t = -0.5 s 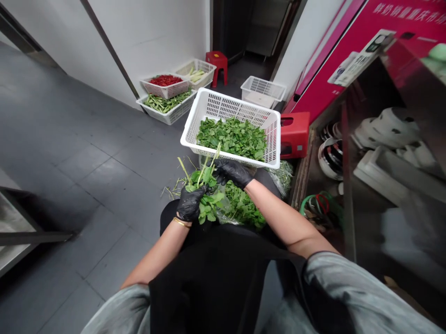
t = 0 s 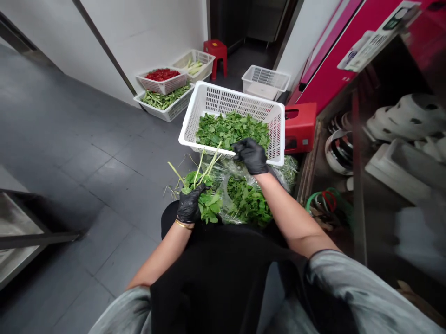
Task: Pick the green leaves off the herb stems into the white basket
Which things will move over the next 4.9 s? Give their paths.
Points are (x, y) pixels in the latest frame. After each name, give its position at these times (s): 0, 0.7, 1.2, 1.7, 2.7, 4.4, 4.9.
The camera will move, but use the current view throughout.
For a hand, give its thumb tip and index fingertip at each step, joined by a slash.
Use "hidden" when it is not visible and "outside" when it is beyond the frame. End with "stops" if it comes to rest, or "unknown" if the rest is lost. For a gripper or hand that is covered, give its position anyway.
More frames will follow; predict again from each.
bunch of leafy herb stems: (199, 186) (196, 189) (200, 183) (205, 193) (209, 196) (188, 183) (189, 195)
left hand: (205, 184)/(201, 181) (197, 183)/(196, 182) (206, 182)/(200, 175) (205, 187)/(204, 180) (216, 200)/(208, 198) (189, 177)/(189, 178) (192, 187)/(193, 183)
right hand: (232, 147)/(234, 149) (235, 146)/(236, 149) (206, 171)/(208, 173) (207, 169)/(212, 165) (220, 191)/(229, 189) (206, 158)/(208, 160) (195, 176)/(200, 180)

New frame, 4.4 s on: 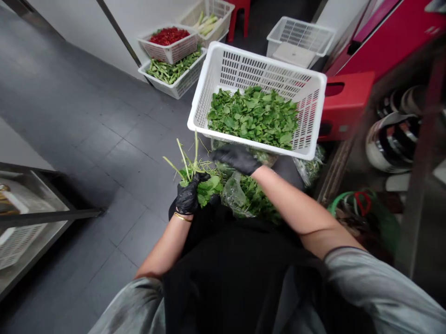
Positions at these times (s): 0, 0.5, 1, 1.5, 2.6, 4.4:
bunch of leafy herb stems: (197, 180) (199, 197) (207, 202) (205, 194) (212, 207) (186, 185)
left hand: (199, 174)/(199, 173) (203, 189)/(204, 182) unknown
right hand: (220, 150)/(221, 151) (207, 177)/(212, 179) (212, 208)/(213, 209) (219, 211)/(218, 207) (220, 207)/(222, 202) (261, 108)/(266, 105)

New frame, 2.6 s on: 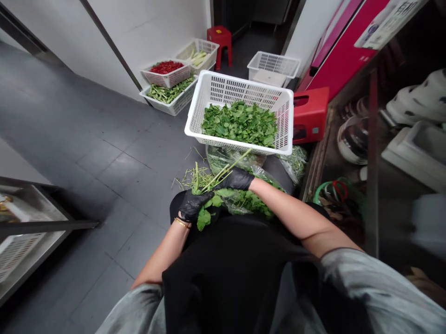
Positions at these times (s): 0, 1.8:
bunch of leafy herb stems: (207, 190) (185, 175)
left hand: (216, 195)/(212, 188) (187, 166)/(184, 173)
right hand: (214, 190)/(215, 188) (242, 114)/(246, 112)

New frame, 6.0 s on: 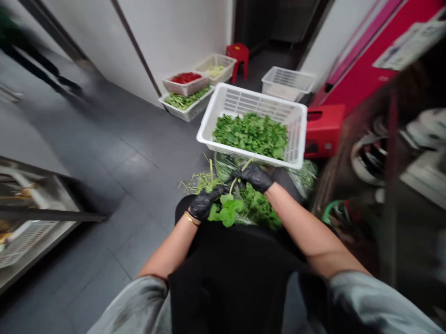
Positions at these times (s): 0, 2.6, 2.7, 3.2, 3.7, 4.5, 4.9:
bunch of leafy herb stems: (224, 202) (229, 205) (226, 205) (200, 178) (217, 182) (220, 195) (237, 198)
left hand: (226, 191)/(226, 187) (227, 189)/(233, 194) (232, 193)/(232, 195) (212, 172)/(209, 172) unknown
right hand: (234, 175)/(238, 182) (232, 204)/(231, 201) (232, 214)/(232, 211) (251, 140)/(252, 141) (212, 182)/(214, 177) (259, 196)/(254, 197) (232, 202)/(233, 201)

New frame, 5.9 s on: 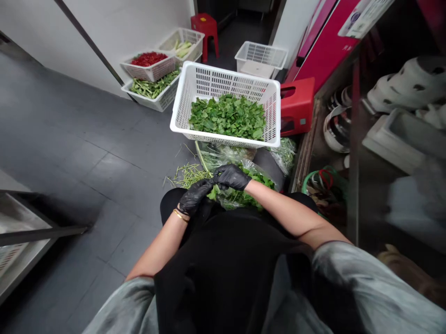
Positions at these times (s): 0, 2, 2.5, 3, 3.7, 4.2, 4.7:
bunch of leafy herb stems: hidden hidden hidden (239, 185) (227, 174) (226, 186) (225, 193)
left hand: (212, 184)/(214, 180) (218, 182)/(213, 186) (219, 185)/(217, 181) (236, 167)/(240, 164) (220, 159)/(228, 161) (214, 169)/(212, 172) unknown
right hand: (210, 180)/(213, 180) (241, 185)/(236, 182) unknown

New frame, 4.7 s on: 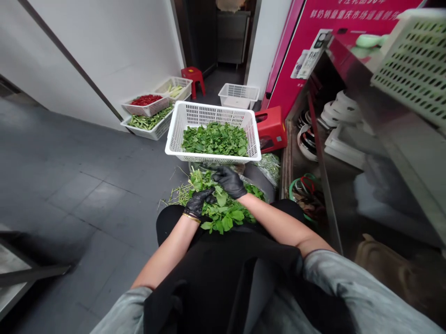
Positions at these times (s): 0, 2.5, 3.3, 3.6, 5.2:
bunch of leafy herb stems: (216, 202) hidden (205, 205) (206, 206) (196, 186)
right hand: (213, 174)/(212, 173) (234, 137)/(230, 132) (216, 179)/(218, 177) (203, 186)/(210, 182) (221, 135)/(222, 134)

